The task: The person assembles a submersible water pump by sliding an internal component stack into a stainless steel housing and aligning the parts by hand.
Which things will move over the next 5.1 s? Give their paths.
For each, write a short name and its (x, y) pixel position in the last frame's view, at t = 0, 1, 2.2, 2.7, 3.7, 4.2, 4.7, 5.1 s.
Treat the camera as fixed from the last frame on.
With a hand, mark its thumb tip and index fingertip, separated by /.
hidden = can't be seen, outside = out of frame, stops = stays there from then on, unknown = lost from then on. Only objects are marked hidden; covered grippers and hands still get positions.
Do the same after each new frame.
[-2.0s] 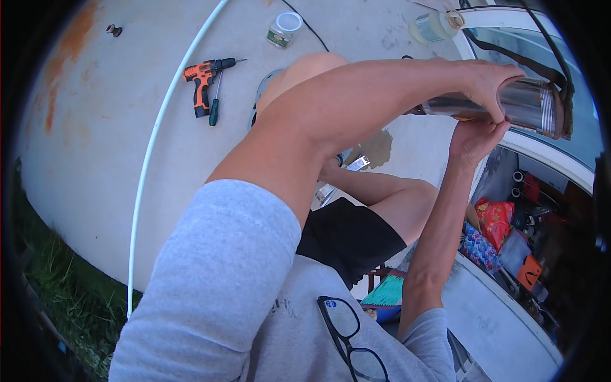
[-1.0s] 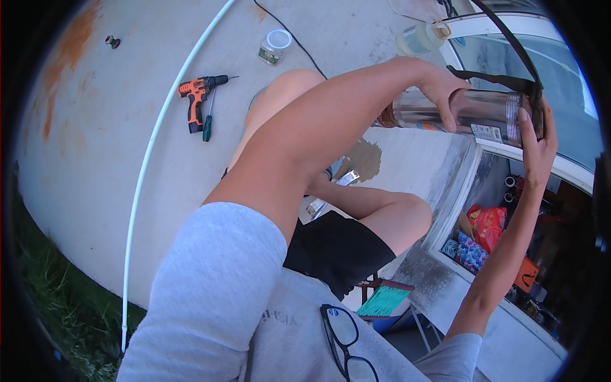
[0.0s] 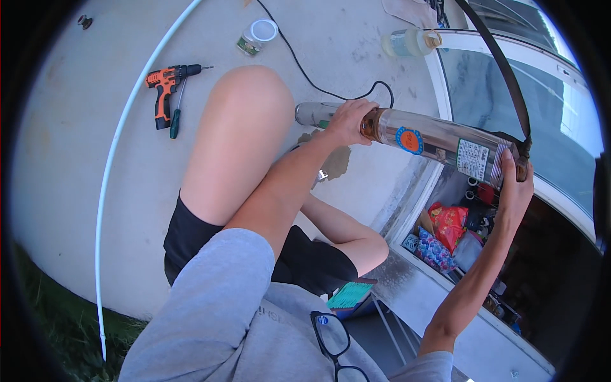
stainless steel submersible pump: (411, 134) (420, 130) (470, 166) (468, 166) (420, 143) (413, 142) stops
left hand: (368, 144)/(377, 108) (359, 142)/(371, 105) (488, 192)/(527, 129) (461, 160)/(511, 96) (349, 141)/(360, 108) (360, 147)/(367, 109) (358, 146)/(363, 109) (360, 146)/(361, 109)
right hand: (504, 153)/(516, 153) (493, 155)/(516, 148) (482, 189)/(515, 141) (489, 170)/(507, 157) (495, 172)/(518, 180) (489, 192)/(518, 160) (484, 191)/(510, 153) (490, 174)/(509, 176)

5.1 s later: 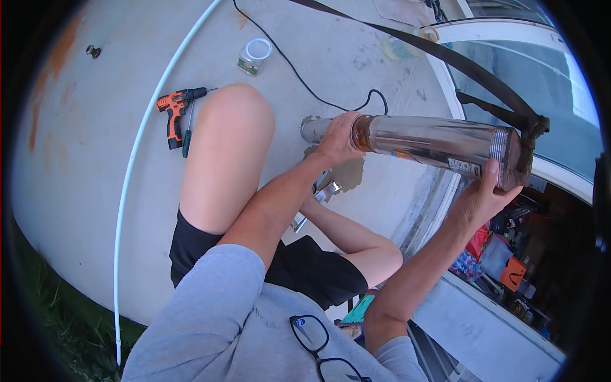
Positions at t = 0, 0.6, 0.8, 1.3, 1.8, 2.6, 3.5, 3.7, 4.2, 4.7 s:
right hand: (495, 159)/(520, 161) (495, 147)/(521, 164) (498, 166)/(521, 159) (498, 163)/(515, 161) (492, 150)/(509, 152) (475, 178)/(489, 148) (450, 147)/(477, 148) (453, 153)/(475, 151) (451, 145)/(476, 149) (449, 148)/(475, 146)

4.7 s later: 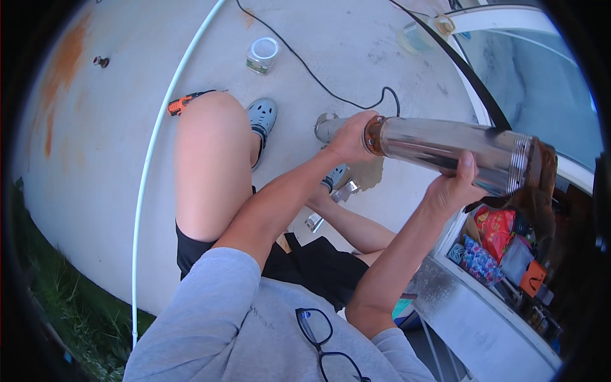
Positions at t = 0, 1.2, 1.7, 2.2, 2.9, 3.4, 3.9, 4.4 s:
stainless steel submersible pump: (425, 145) (431, 132) (429, 124) (429, 125) (428, 155) (444, 152) (449, 156) (449, 128)
left hand: (381, 152)/(380, 116) (394, 151)/(394, 113) (406, 143)/(402, 108) (407, 146)/(402, 109) (379, 164)/(391, 129) (373, 133)/(380, 102) (443, 137)/(452, 122) (450, 94)/(452, 84)
right hand: (464, 148)/(495, 145) (505, 147)/(505, 130) (514, 130)/(511, 114) (514, 136)/(513, 115) (474, 182)/(488, 160) (441, 143)/(478, 141) (483, 156)/(471, 129) (472, 170)/(470, 141)

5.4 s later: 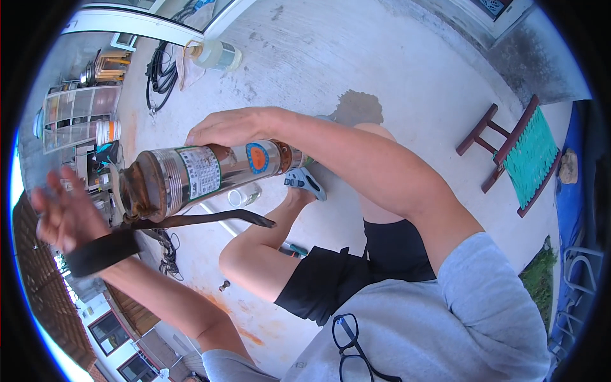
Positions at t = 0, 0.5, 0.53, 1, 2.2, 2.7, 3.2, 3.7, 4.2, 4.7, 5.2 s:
stainless steel submersible pump: (234, 167) (232, 160) (232, 160) (232, 159) (234, 106) (217, 112) (221, 108) (216, 109) (216, 109) (219, 118) (214, 157)
left hand: (58, 243)/(50, 222) (177, 240)/(169, 217) (189, 241)/(183, 218) (245, 188)/(210, 164) (208, 79)/(183, 79) (188, 89)/(175, 89) (186, 87)/(181, 91) (186, 89)/(176, 90) (185, 91)/(172, 91) (186, 101)/(176, 101) (202, 158)/(188, 142)
right hand: (195, 140)/(204, 158) (201, 129)/(206, 147) (202, 130)/(207, 146) (220, 134)/(222, 136) (311, 96)/(297, 95) (305, 107)/(283, 105) (281, 125)/(257, 119) (270, 140)/(241, 122) (272, 145)/(249, 123) (280, 124)/(258, 121) (209, 113)/(207, 105)

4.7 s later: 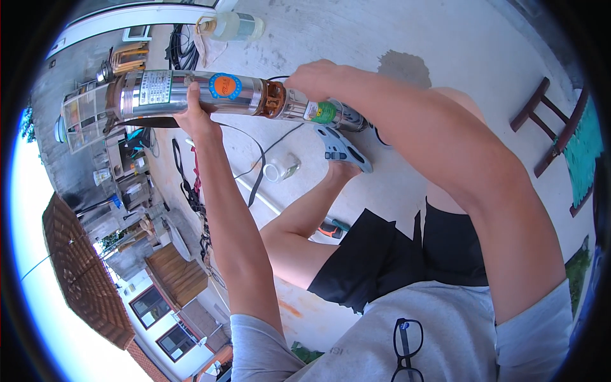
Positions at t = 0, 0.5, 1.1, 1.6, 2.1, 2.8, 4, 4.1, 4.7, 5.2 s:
stainless steel submersible pump: (237, 95) (232, 142) (235, 155) (221, 162) (227, 154) (260, 120) (277, 250) (294, 243) (308, 237) (308, 235)
left hand: (194, 84)/(185, 86) (217, 147)/(202, 130) (254, 151)/(234, 137) (267, 149)/(233, 131) (275, 149)/(251, 123) (334, 138)/(287, 114) (276, 301)/(261, 266) (296, 306)/(286, 279) (299, 323)/(285, 294) (283, 318)/(270, 288)
right hand: (310, 94)/(285, 93) (219, 94)/(218, 85) (220, 207)/(167, 140) (209, 202)/(171, 143) (200, 198)/(167, 142) (216, 181)/(188, 132) (286, 305)/(253, 283) (300, 309)/(264, 300) (310, 312)/(280, 307) (299, 316)/(275, 311)

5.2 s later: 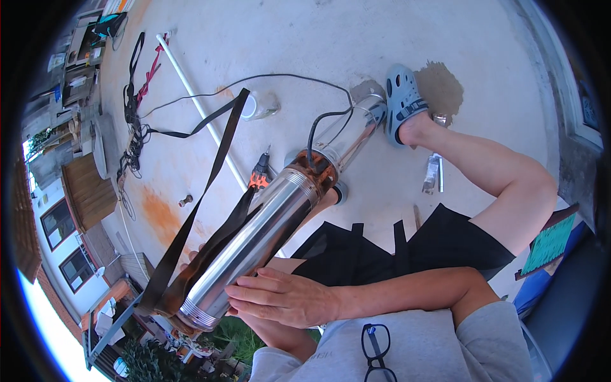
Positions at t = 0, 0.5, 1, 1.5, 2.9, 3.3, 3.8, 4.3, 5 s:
stainless steel submersible pump: (286, 203) (239, 157) (395, 22) (356, 20) (308, 207) (299, 209) (272, 193) (255, 178) (249, 164)
left hand: (227, 304)/(210, 258) (255, 203)/(198, 141) (473, 21)/outside (419, 46)/outside (280, 298)/(247, 254) (264, 318)/(237, 282) (223, 287)/(204, 244) (180, 267)/(169, 223) (153, 216)/(156, 193)
right hand: (259, 312)/(233, 305) (279, 198)/(226, 114) (383, 65)/outside (333, 92)/(376, 4) (286, 258)/(291, 242) (276, 277)/(266, 270) (246, 256)/(219, 236) (335, 245)/(320, 223) (412, 178)/(394, 152)

